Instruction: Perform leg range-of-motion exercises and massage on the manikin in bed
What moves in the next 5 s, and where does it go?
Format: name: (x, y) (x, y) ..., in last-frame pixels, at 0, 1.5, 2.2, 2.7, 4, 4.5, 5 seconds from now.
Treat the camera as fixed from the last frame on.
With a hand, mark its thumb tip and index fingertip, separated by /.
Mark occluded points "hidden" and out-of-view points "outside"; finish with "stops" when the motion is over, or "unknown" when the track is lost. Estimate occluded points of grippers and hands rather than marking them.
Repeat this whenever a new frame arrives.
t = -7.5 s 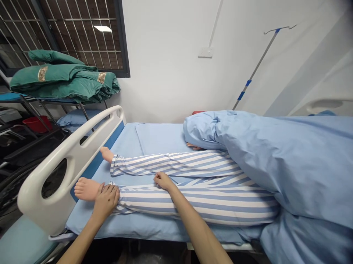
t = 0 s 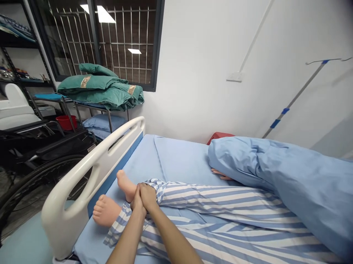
left hand: (123, 190)/(124, 198) (105, 196)/(107, 203) unknown
right hand: (142, 188)/(139, 188) (143, 189)/(140, 186) (146, 195)/(142, 193) (143, 193)/(142, 192) (143, 196)/(141, 192) (143, 189)/(141, 188) (135, 201)/(133, 196)

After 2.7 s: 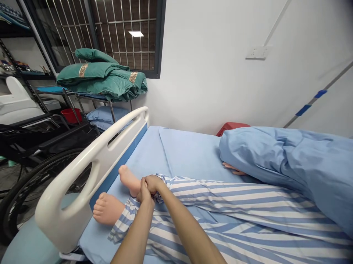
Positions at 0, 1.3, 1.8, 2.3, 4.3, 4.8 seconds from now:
right hand: (146, 189)/(146, 187) (146, 192)/(144, 187) (146, 186)/(144, 184) (138, 200)/(135, 194) (130, 237)/(132, 218) (108, 203)/(110, 203)

